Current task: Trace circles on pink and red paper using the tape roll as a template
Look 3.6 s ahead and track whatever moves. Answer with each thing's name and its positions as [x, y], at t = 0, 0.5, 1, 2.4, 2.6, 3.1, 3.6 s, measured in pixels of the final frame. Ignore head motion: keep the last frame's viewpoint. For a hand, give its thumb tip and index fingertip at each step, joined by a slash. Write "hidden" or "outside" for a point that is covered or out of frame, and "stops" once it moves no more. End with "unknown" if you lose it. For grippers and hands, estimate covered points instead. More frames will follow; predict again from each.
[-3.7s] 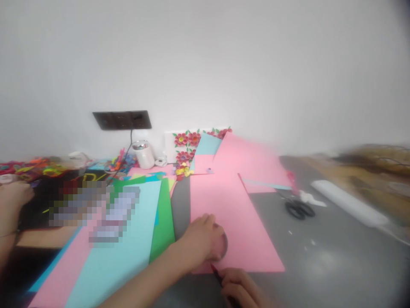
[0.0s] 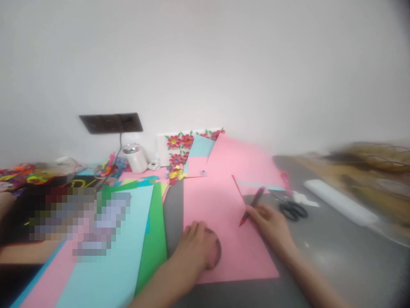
red and black pen: [252, 206] [263, 226] [264, 226] [238, 200] [236, 200] [237, 200] [261, 208]
thin clear tape roll: [207, 248] [206, 248] [228, 242] [239, 242] stops
left hand: [206, 262]/[213, 243] [207, 269]/[211, 228] [229, 264]/[226, 216] [242, 256]/[242, 236] [242, 257]/[243, 236] [243, 254]/[244, 235] [242, 255]/[245, 233]
right hand: [247, 206]/[249, 212] [255, 226]/[254, 229] [257, 226]/[255, 227] [232, 201]/[233, 203] [230, 203]/[232, 206] [231, 203]/[234, 206] [254, 209]/[262, 217]

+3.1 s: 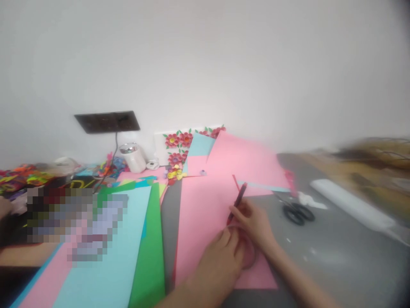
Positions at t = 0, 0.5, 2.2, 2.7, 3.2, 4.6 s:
red and black pen: [237, 203] [263, 212] [302, 304] hidden hidden [201, 235]
left hand: [243, 261]/[245, 240] [242, 261]/[245, 238] [246, 258]/[249, 248] [245, 263]/[248, 250] [247, 261]/[248, 253] unknown
right hand: [231, 206]/[234, 208] [255, 213]/[264, 221] [282, 288]/[275, 280] unknown

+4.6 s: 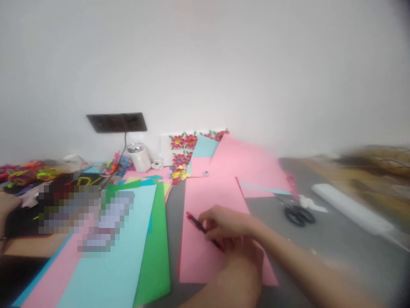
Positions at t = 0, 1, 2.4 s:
red and black pen: [205, 231] [245, 202] hidden
right hand: [210, 239]/[206, 235] [244, 210]/[245, 211] unknown

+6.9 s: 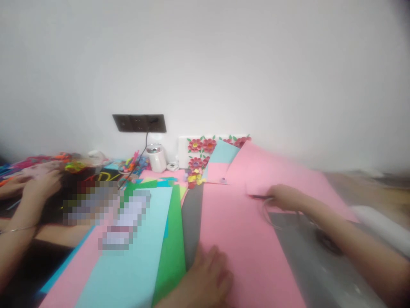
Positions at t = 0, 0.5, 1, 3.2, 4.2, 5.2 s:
red and black pen: [261, 197] [267, 184] [265, 188] [280, 189] [277, 213] [227, 190]
thin clear tape roll: [279, 212] [276, 202] [269, 207] [287, 212] [280, 230] [231, 208]
red paper sheet: hidden hidden hidden [264, 246] [248, 247] [249, 248]
left hand: [230, 307]/[229, 273] outside/[227, 275] outside/[228, 276] [204, 258]/[211, 232] [208, 264]/[218, 247] [228, 288]/[221, 268]
right hand: [269, 204]/[263, 201] [267, 195]/[268, 198] [259, 200]/[269, 203] [275, 196]/[282, 205] [271, 219]/[279, 227] [225, 199]/[231, 202]

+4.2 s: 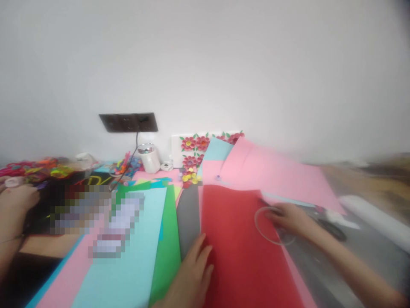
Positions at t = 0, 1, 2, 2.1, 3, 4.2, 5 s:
red and black pen: [272, 208] [222, 189] [231, 184] [230, 188] [230, 190] [229, 189] [235, 182]
thin clear tape roll: [275, 225] [226, 206] [215, 205] [214, 205] [215, 203] [214, 203] [212, 205]
left hand: [205, 265]/[214, 247] [225, 288]/[218, 268] [226, 226]/[229, 215] [227, 227]/[230, 216] [223, 223]/[226, 213] [217, 217]/[224, 211] [218, 214]/[223, 200]
right hand: [266, 215]/[274, 222] [220, 198]/[226, 200] [224, 183]/[220, 181] [221, 189]/[218, 185] [221, 192]/[219, 186] [220, 192]/[219, 186] [230, 177]/[225, 183]

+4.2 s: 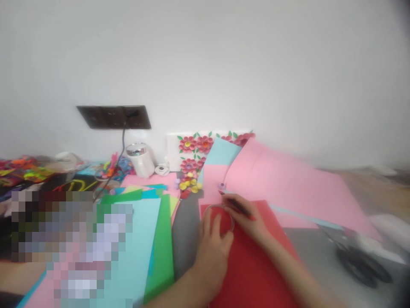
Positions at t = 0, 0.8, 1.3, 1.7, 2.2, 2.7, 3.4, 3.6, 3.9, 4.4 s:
red and black pen: [237, 205] [245, 196] [228, 189] [220, 190] [237, 190] [259, 202] [260, 210] [266, 223] [264, 254] [271, 258]
left hand: [222, 239]/[231, 231] [223, 235]/[229, 216] [224, 236]/[228, 218] [224, 236]/[230, 217] [226, 233]/[229, 219] [227, 229]/[230, 219] [228, 231]/[229, 216] [227, 231]/[230, 217] stops
right hand: [226, 208]/[224, 200] [239, 191]/[232, 196] [222, 192]/[225, 187] [214, 193]/[217, 187] [229, 194]/[235, 191] [247, 204]/[254, 203] [248, 211]/[247, 213] [251, 222]/[248, 222] [250, 247]/[243, 242] [254, 252]/[247, 250]

